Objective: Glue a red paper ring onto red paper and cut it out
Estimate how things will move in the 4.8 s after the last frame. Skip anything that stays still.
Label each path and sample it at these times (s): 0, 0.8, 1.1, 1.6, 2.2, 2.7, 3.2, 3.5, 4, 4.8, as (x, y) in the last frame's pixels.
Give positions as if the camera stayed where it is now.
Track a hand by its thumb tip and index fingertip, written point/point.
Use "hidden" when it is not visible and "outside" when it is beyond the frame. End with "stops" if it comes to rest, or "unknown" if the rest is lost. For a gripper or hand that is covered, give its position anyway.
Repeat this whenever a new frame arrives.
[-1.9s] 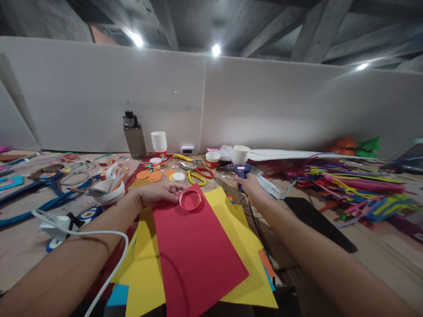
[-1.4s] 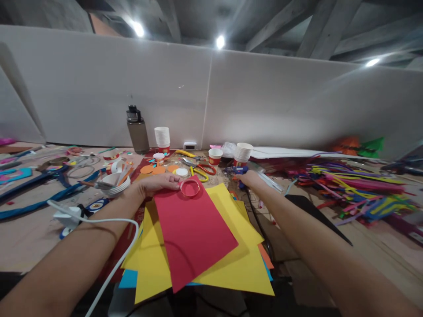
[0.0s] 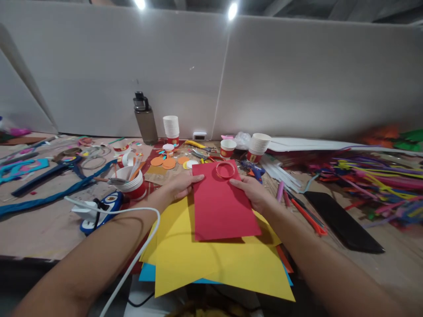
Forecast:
red paper sheet with glued ring: (223, 201) (238, 224) (235, 215) (219, 194) (206, 192) (205, 198) (207, 191) (206, 193) (223, 166) (202, 158)
left hand: (207, 177)/(209, 174) (207, 203)/(208, 204) (206, 193)/(207, 193) (212, 178)/(212, 173) (204, 172)/(205, 171) (207, 176)/(207, 176) (201, 175)/(202, 173) (201, 177)/(205, 175) (210, 194)/(226, 179) (207, 170)/(208, 171)
right hand: (228, 182)/(226, 180) (233, 196)/(232, 200) (233, 192)/(228, 191) (227, 181)/(226, 178) (232, 174)/(232, 172) (225, 185)/(229, 165) (230, 180)/(235, 163) (229, 182)/(234, 165) (246, 166)/(252, 162) (233, 174)/(232, 172)

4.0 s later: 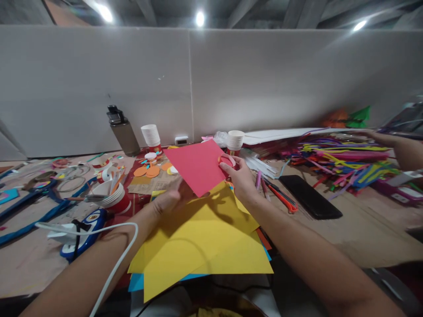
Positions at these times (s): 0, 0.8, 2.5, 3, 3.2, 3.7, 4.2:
red paper sheet with glued ring: (200, 166) (180, 161) (182, 170) stops
left hand: (184, 193)/(203, 177) (187, 172)/(188, 172) (193, 181)/(193, 185) (195, 182)/(193, 184) (195, 183)/(192, 183) stops
right hand: (221, 162)/(227, 158) (210, 171)/(210, 170) unknown

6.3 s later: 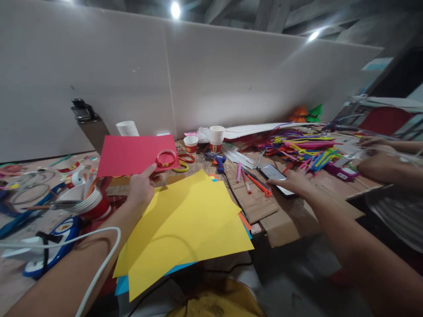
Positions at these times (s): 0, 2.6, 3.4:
red paper sheet with glued ring: (137, 155) (130, 147) (124, 145)
scissors with yellow and red handles: (181, 162) (197, 169) (188, 168)
left hand: (158, 164)/(155, 164) (146, 159)/(144, 159) (139, 157)/(141, 155)

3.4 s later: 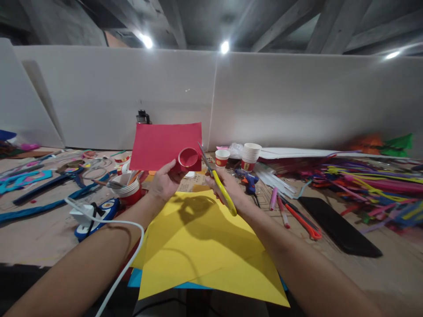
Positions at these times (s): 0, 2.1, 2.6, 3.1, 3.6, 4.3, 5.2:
red paper sheet with glued ring: (167, 147) (169, 147) (172, 147) (172, 145) (173, 146) (175, 145) (178, 146)
right hand: (205, 179)/(205, 177) (205, 179)/(210, 185) stops

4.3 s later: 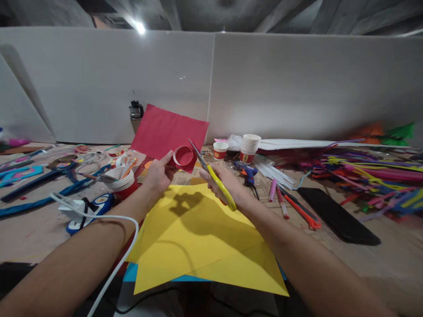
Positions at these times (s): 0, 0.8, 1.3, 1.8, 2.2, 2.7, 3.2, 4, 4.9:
red paper sheet with glued ring: (170, 136) (174, 137) (173, 136) (172, 135) (172, 135) (180, 141) (181, 141) (174, 128) (183, 134)
left hand: (172, 150)/(172, 151) (178, 152)/(175, 153) (176, 152)/(173, 154) (176, 152)/(172, 154) (177, 151)/(172, 153) (171, 147)/(169, 152) (187, 161)/(183, 155) (184, 159)/(177, 147) (190, 163)/(184, 147)

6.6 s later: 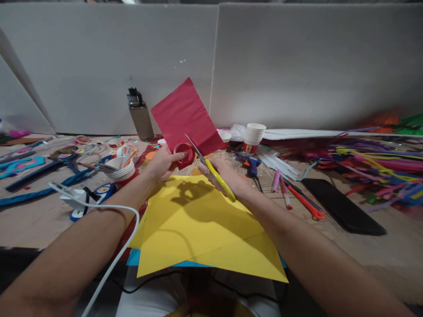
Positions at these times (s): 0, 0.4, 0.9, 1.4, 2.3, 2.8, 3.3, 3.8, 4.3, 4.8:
red paper sheet with glued ring: (187, 122) (186, 121) (188, 120) (191, 124) (192, 123) (201, 123) (203, 122) (203, 121) (206, 121) (210, 123)
left hand: (191, 154)/(187, 141) (192, 156)/(188, 142) (189, 156)/(186, 143) (190, 162)/(189, 150) (187, 161)/(189, 149) (190, 150)/(186, 149) (195, 154)/(190, 149) (195, 153)/(190, 150) (191, 154)/(189, 149) (191, 156)/(190, 152)

